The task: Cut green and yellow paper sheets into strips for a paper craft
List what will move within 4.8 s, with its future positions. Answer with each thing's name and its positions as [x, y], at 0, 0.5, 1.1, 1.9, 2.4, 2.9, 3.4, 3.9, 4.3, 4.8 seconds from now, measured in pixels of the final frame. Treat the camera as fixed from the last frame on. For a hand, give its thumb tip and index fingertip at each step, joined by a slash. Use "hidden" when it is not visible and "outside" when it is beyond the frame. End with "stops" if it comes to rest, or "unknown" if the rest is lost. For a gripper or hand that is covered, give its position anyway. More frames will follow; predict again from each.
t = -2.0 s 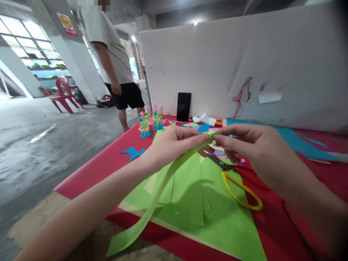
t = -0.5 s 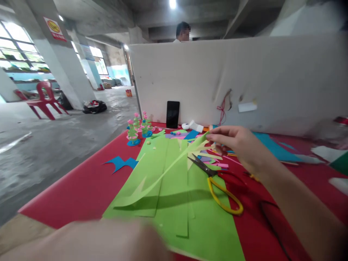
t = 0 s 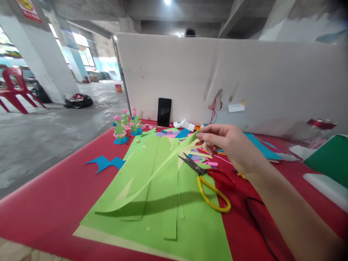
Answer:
long green paper strip: [158, 171] [150, 180] [145, 181] [146, 185] [137, 220] [137, 220] [120, 228] [139, 218] [134, 219] [157, 226]
right hand: [198, 135]/[198, 139] [188, 146]/[189, 149] [183, 160]/[182, 152] [182, 160]/[179, 159] [184, 200]/[184, 203] [188, 201]/[194, 205] [210, 174]/[211, 179] [201, 205]/[211, 219] [194, 202]/[196, 212] [202, 207]/[213, 220]

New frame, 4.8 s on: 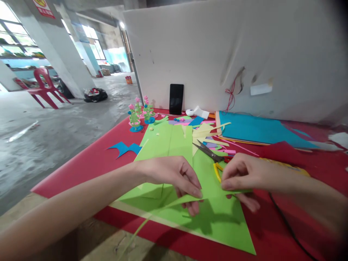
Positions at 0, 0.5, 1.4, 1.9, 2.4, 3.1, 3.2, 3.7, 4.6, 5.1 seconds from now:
long green paper strip: [177, 202] [168, 201] [179, 201] [178, 208] [196, 202] [187, 193] [187, 194] [191, 194] [209, 191] [245, 193]
left hand: [201, 196]/[205, 205] [194, 196]/[194, 204] [196, 201]/[195, 208] [200, 206]/[202, 218] [181, 205]/[178, 213] [186, 194]/[187, 203] [186, 194]/[186, 201] [185, 194]/[182, 202] [175, 190]/[174, 197] [177, 182]/[179, 177]
right hand: [223, 189]/[234, 202] [224, 188]/[219, 189] [205, 198]/[213, 213] [201, 204]/[203, 215] [219, 196]/[226, 209] [189, 195]/[193, 209] [190, 193]/[194, 208] [196, 192]/[200, 206] [180, 187]/[177, 194] [183, 184]/[180, 187]

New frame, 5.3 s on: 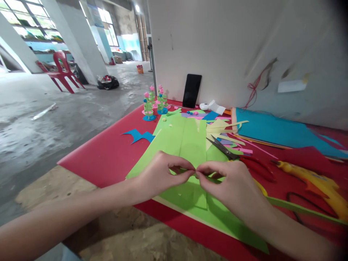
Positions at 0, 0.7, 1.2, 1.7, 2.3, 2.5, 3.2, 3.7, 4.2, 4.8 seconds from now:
long green paper strip: [272, 201] [286, 203] [271, 201] [207, 165] [208, 163] [199, 173] [192, 180] [198, 161] [185, 137] [210, 158]
left hand: [192, 174]/[196, 174] [174, 151]/[176, 152] [190, 170]/[192, 176] [184, 155]/[184, 160] [174, 146]/[177, 138] [189, 170]/[192, 160] [188, 177]/[186, 182] [177, 159]/[174, 166] [177, 143]/[177, 148] [195, 165]/[193, 176]
right hand: [199, 175]/[194, 178] [208, 167]/[205, 170] [197, 171]/[193, 174] [216, 169]/[215, 169] [222, 169]/[221, 170] [207, 176]/[202, 179] [198, 177]/[195, 183] [234, 166]/[235, 168] [228, 161]/[220, 162] [199, 147]/[181, 145]

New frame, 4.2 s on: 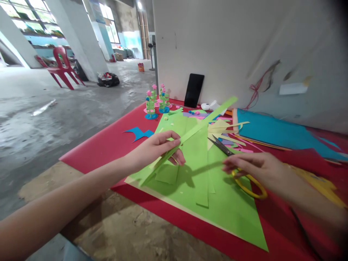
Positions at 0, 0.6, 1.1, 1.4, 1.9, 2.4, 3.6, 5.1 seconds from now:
long green paper strip: [189, 136] [213, 157] [212, 159] [208, 162] [192, 167] [192, 169] [197, 174] [207, 173]
left hand: [181, 142]/[180, 147] [199, 163]/[197, 174] [196, 164]/[192, 172] [195, 165]/[192, 172] [193, 166]/[194, 167] [197, 170]/[195, 184] [196, 166]/[192, 169] [167, 127]/[167, 129]
right hand: [230, 160]/[222, 161] [203, 146]/[184, 144] [243, 130]/[222, 137] [266, 122]/[252, 132] [205, 151]/[206, 170] [202, 151]/[208, 162] [211, 181]/[199, 181] [210, 186]/[221, 189]

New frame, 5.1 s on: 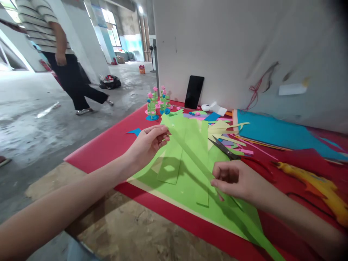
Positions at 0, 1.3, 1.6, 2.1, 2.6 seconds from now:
long green paper strip: [207, 173] [191, 162] [182, 166] [161, 163] [156, 152]
left hand: [167, 128]/[168, 130] [197, 171]/[198, 166] [198, 176]/[194, 188] [195, 166]/[193, 181] [185, 152]/[187, 163]
right hand: [210, 186]/[220, 188] [207, 175]/[205, 179] [205, 181]/[201, 184] [212, 181]/[223, 200] [251, 177]/[245, 160]

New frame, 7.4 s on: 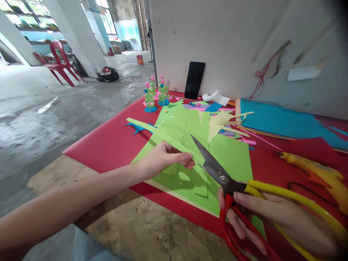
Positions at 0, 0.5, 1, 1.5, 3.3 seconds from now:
long green paper strip: [170, 141] [171, 141] [171, 146] [174, 148] [182, 153]
scissors with yellow and red handles: [234, 188] [232, 193] [229, 192] [229, 195] hidden
left hand: [193, 157]/[193, 162] [192, 158]/[193, 161] [198, 167]/[198, 167] [198, 170]/[197, 170] [195, 165]/[196, 167]
right hand: [230, 194]/[237, 238] [231, 206]/[227, 230] [223, 194]/[227, 235] [223, 206]/[224, 237] unknown

